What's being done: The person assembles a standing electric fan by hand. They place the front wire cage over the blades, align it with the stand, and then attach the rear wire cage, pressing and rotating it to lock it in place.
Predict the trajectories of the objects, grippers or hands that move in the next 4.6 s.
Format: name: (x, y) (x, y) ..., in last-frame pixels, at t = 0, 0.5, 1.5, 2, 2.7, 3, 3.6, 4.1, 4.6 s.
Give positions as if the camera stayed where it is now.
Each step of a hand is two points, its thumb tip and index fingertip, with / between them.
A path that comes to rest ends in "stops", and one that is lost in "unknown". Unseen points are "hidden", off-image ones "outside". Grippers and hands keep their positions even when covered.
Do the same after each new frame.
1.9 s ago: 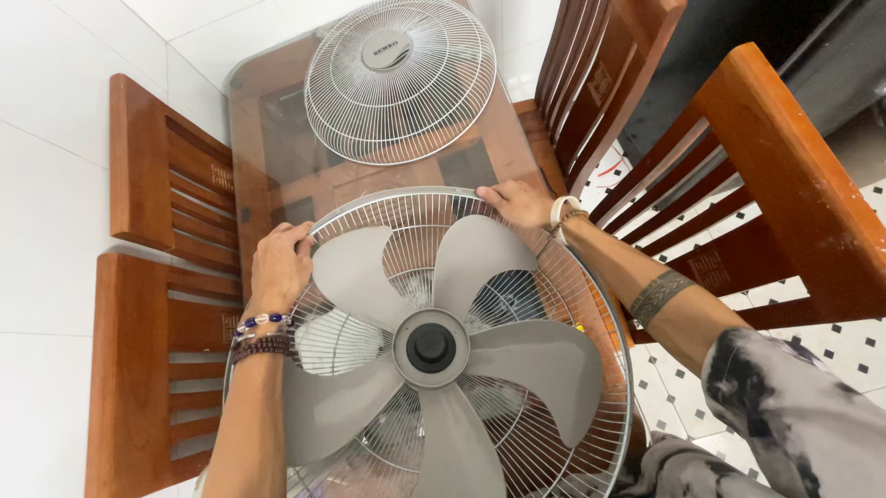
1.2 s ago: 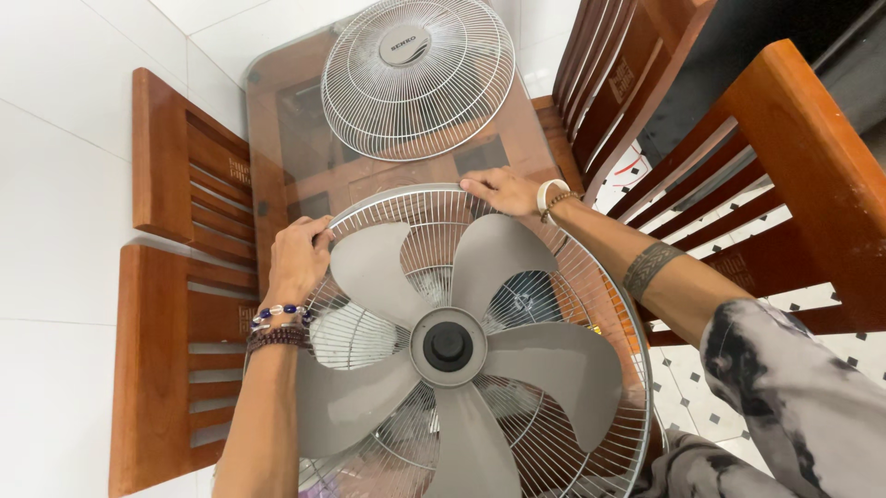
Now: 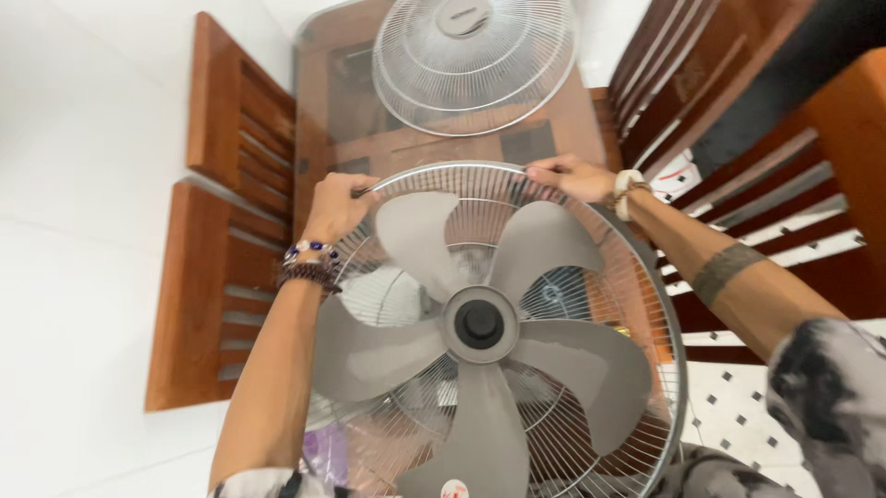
grey electric fan with wire cage and rim: (479, 325) (481, 330) (481, 383) (479, 396) (454, 402) (461, 367) (467, 367) (458, 355) (470, 333)
left hand: (378, 194)/(379, 181) (351, 224)/(346, 212) (306, 420)/(295, 426) (292, 443)/(283, 447) outside outside outside outside outside
right hand: (530, 175)/(518, 180) (513, 192)/(513, 191) (336, 372)/(287, 360) (305, 393)/(291, 400) outside outside outside outside (660, 325)/(677, 291)

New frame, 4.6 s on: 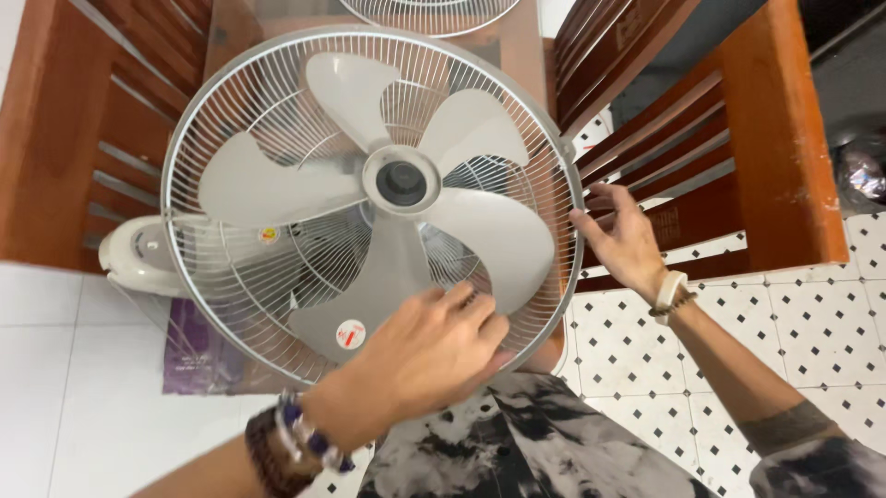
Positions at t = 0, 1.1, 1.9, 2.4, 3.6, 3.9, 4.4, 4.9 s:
grey electric fan with wire cage and rim: (400, 181) (402, 166) (400, 164) (409, 174) (411, 190) (413, 194) (416, 197) (423, 203)
left hand: (504, 359)/(481, 336) (588, 196)/(575, 185) (586, 178)/(571, 160) (545, 91)/(531, 88) (500, 69)/(509, 69) (423, 33)/(411, 46) (426, 34)/(422, 44) (425, 39)/(425, 47)
right hand: (577, 215)/(598, 189) (592, 219)/(591, 220) (575, 241)/(567, 247) (584, 226)/(584, 229) (563, 138)/(568, 131) (562, 142)/(565, 137) (566, 145)/(570, 142) (462, 54)/(454, 31)

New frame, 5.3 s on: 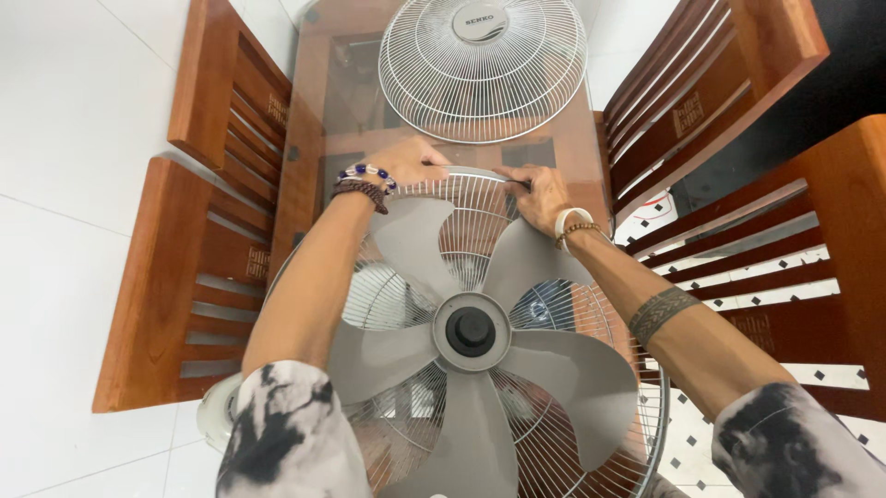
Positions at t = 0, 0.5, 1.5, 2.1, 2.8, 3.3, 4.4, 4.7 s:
left hand: (442, 175)/(448, 172) (374, 185)/(367, 204) (337, 218)/(334, 227) (325, 227)/(326, 240) (311, 259)/(306, 257) (287, 265)/(294, 281) (369, 190)/(367, 212) (381, 181)/(370, 208)
right hand: (507, 187)/(494, 168) (510, 190)/(497, 172) (511, 184)/(500, 167) (510, 184)/(496, 168) (512, 185)/(501, 168) (513, 188)/(505, 168) (455, 162)/(473, 175) (434, 162)/(468, 185)

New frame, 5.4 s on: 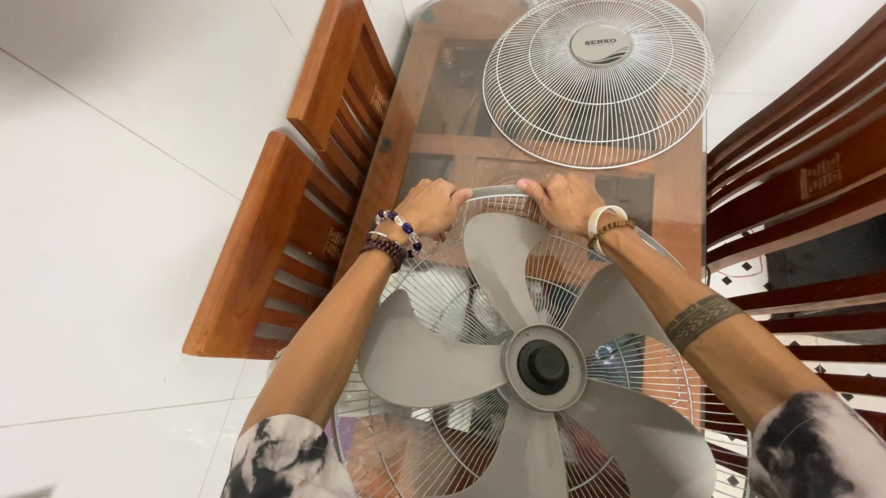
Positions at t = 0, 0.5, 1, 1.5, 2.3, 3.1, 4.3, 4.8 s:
grey electric fan with wire cage and rim: (543, 367) (545, 372) (542, 371) (538, 373) (539, 373) (542, 370) (522, 358) (514, 362)
left hand: (467, 191)/(450, 218) (462, 205)/(452, 226) (386, 255)/(379, 268) (381, 244)/(375, 269) (384, 243)/(376, 266) (378, 279)/(375, 277) (458, 196)/(461, 191) (493, 182)/(479, 185)
right hand: (520, 183)/(543, 214) (517, 205)/(528, 210) (503, 199)/(515, 199) (415, 218)/(441, 224) (410, 226)/(433, 235) (418, 227)/(430, 229) (577, 212)/(573, 205) (564, 189)/(564, 197)

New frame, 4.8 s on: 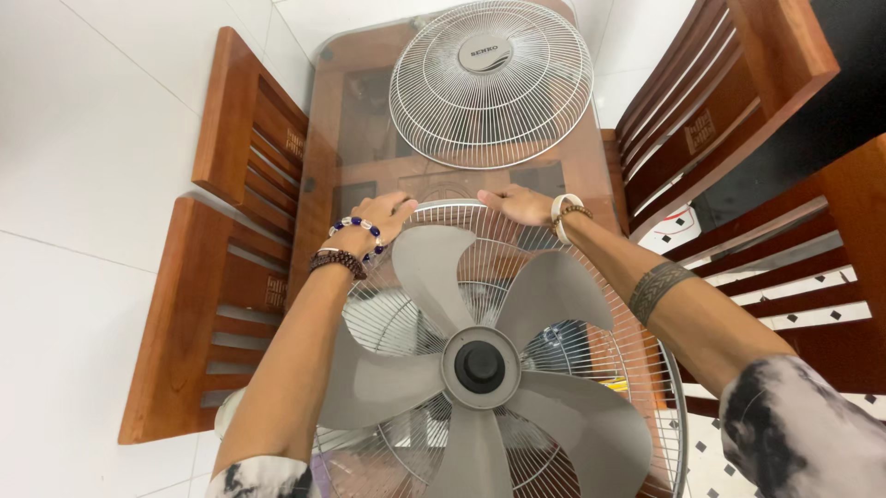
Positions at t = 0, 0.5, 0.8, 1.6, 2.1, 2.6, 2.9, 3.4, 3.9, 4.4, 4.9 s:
grey electric fan with wire cage and rim: (479, 367) (475, 367) (476, 369) (473, 359) (474, 358) (481, 356) (474, 350) (469, 371) (443, 437) (444, 455) (438, 459)
left hand: (414, 204)/(405, 210) (417, 207)/(411, 218) (418, 215)/(412, 212) (306, 302)/(291, 308) (305, 316)/(289, 310) (285, 405)/(274, 398) (275, 426)/(259, 403) outside outside outside outside
right hand: (482, 194)/(490, 201) (481, 195)/(490, 205) (480, 209)/(486, 216) (581, 263)/(595, 258) (583, 260)/(585, 257) (635, 318)/(644, 301) (641, 326)/(644, 313) (653, 409)/(665, 397) outside outside outside

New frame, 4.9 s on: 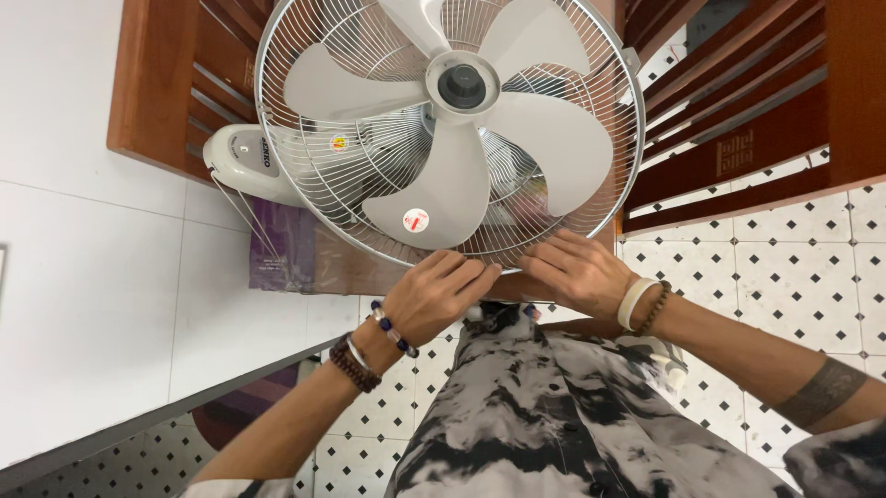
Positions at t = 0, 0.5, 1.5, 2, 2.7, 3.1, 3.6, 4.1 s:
grey electric fan with wire cage and rim: (461, 89) (489, 110) (462, 111) (455, 118) (450, 126) (475, 120) (464, 124) (459, 122)
left hand: (476, 288)/(494, 265) (520, 304)/(485, 300) (513, 291)/(500, 292) (505, 284)/(499, 295) (496, 291)/(489, 307) (489, 290)/(476, 300) (486, 293)/(475, 306) (487, 299)/(475, 312)
right hand: (537, 281)/(526, 259) (554, 310)/(533, 296) (580, 262)/(563, 250) (561, 260)/(556, 247) (585, 269)/(595, 291) (507, 287)/(472, 279) (498, 291)/(462, 273) (498, 293)/(460, 274)

